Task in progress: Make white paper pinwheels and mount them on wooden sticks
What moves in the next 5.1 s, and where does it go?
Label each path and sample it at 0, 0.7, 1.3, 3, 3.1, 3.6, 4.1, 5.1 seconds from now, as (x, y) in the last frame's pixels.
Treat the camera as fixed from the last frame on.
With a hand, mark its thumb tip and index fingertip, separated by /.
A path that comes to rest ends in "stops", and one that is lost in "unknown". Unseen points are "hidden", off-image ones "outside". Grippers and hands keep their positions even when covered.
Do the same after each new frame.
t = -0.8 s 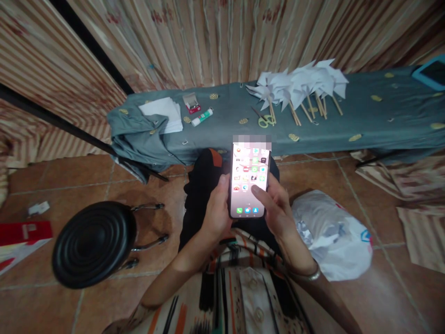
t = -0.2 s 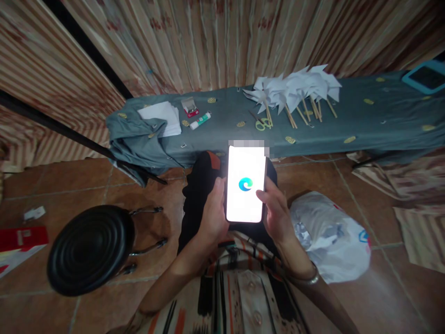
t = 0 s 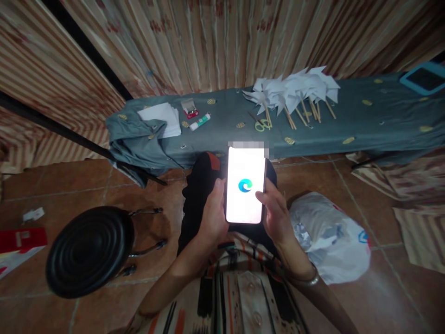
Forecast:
right hand: (255, 192)/(245, 180) (255, 193)/(246, 180) (254, 195)/(247, 181) (267, 177)/(258, 163) (267, 177)/(258, 163) (264, 173)/(257, 165) (265, 180)/(255, 172) (259, 193)/(253, 178)

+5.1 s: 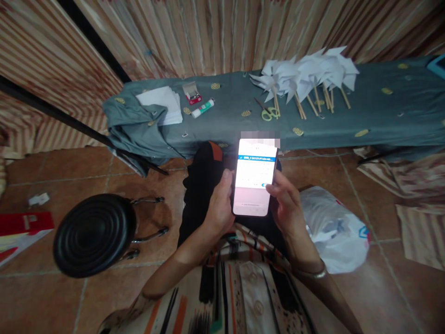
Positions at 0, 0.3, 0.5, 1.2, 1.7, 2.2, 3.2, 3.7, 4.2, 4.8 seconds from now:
right hand: (265, 185)/(258, 169) (265, 185)/(258, 169) (265, 185)/(257, 171) (265, 186)/(256, 172) (265, 186)/(256, 172) (265, 186)/(257, 172) (264, 186)/(256, 171) (255, 185)/(255, 169) (260, 183)/(255, 173) (263, 185)/(254, 175)

